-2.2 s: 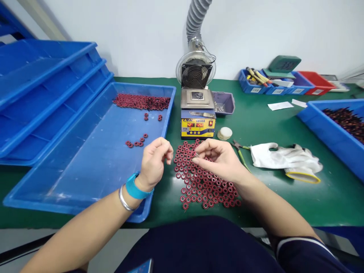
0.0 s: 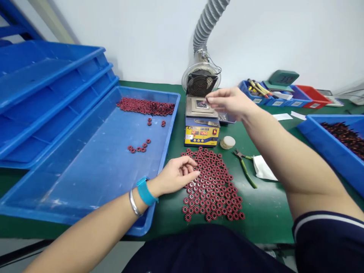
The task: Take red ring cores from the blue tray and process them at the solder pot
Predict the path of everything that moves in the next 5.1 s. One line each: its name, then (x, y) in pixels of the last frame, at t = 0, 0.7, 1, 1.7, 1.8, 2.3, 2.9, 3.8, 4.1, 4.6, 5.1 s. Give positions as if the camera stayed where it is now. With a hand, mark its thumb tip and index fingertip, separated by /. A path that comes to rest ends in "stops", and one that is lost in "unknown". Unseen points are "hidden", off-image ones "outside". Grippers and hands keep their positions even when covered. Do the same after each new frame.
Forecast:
red ring core: (207, 99) (180, 153) hidden hidden hidden (145, 155) stops
red ring core: hidden hidden hidden (249, 177) (246, 159) (218, 92) (200, 96) (199, 98) (197, 95) (196, 145) (191, 160)
left hand: (200, 174)/(196, 170) (185, 160)/(179, 157) unknown
right hand: (205, 100)/(207, 99) (223, 176)/(220, 168) (257, 209)/(256, 203) (248, 185)/(249, 178) (245, 166)/(245, 159) (217, 95)/(220, 95) (201, 96)/(203, 96) (194, 102)/(197, 96) (198, 99)/(199, 94) (195, 146)/(198, 141) (201, 176)/(201, 171)

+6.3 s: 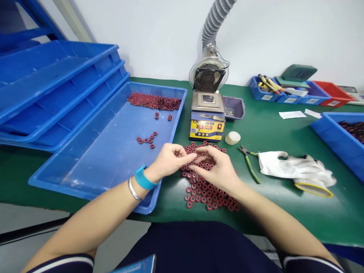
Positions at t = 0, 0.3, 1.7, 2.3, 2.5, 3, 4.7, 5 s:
red ring core: (196, 155) (196, 155) (221, 111) (222, 95) (218, 96) (220, 94) (146, 147) (146, 147)
left hand: (196, 155)/(185, 162) (199, 158)/(185, 158) (194, 156)/(188, 157) (197, 167)/(192, 165) (196, 168)/(192, 165) (196, 169)/(192, 166) (138, 145)/(134, 137) (157, 141)/(152, 131)
right hand: (193, 168)/(196, 155) (191, 160)/(193, 156) (216, 113)/(219, 110) (220, 98)/(220, 95) (217, 100)/(217, 97) (216, 99)/(217, 95) (242, 189)/(241, 184) (237, 187)/(236, 182)

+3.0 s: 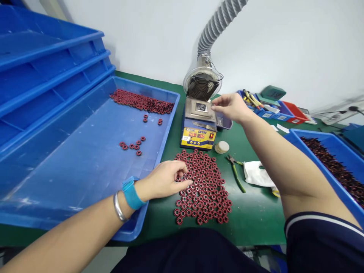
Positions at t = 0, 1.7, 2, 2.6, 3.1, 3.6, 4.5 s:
red ring core: (212, 104) (131, 154) stops
red ring core: hidden hidden hidden (211, 179) (202, 177) (214, 155) (185, 144)
left hand: (190, 182)/(185, 178) (122, 152)/(117, 142) (147, 149)/(141, 137) (216, 200)/(207, 183) (204, 173)/(190, 186) (199, 159)/(189, 171) (187, 148)/(184, 155)
right hand: (210, 109)/(211, 105) (230, 199)/(229, 193) (227, 197)/(225, 192) (214, 183)/(214, 182) (203, 186)/(205, 184) (212, 161)/(214, 153) (189, 150)/(182, 146)

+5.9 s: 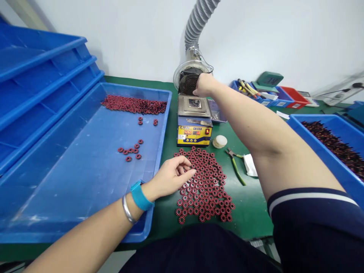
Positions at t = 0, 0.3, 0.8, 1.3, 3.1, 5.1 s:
red ring core: hidden (193, 95) (194, 91) (195, 104) hidden (125, 158)

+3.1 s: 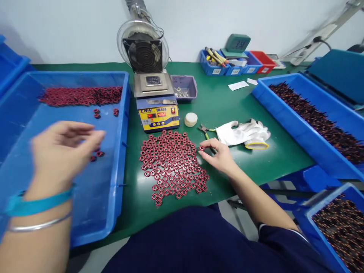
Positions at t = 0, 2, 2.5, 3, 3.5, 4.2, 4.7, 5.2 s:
red ring core: (201, 149) hidden hidden (141, 62) (120, 115) (128, 140) (131, 147) (131, 150)

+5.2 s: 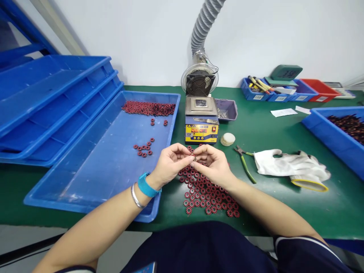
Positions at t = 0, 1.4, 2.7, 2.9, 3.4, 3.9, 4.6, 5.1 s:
red ring core: (193, 155) hidden (135, 155) stops
red ring core: hidden (226, 163) (199, 161) (200, 156) (191, 154) (211, 110) (203, 92) (202, 97)
right hand: (189, 167)/(195, 156) (228, 167)/(226, 162) (199, 166)/(202, 163) (199, 163)/(202, 156) (193, 161)/(193, 156) (208, 112)/(209, 109) (203, 93)/(205, 91) (202, 97)/(202, 93)

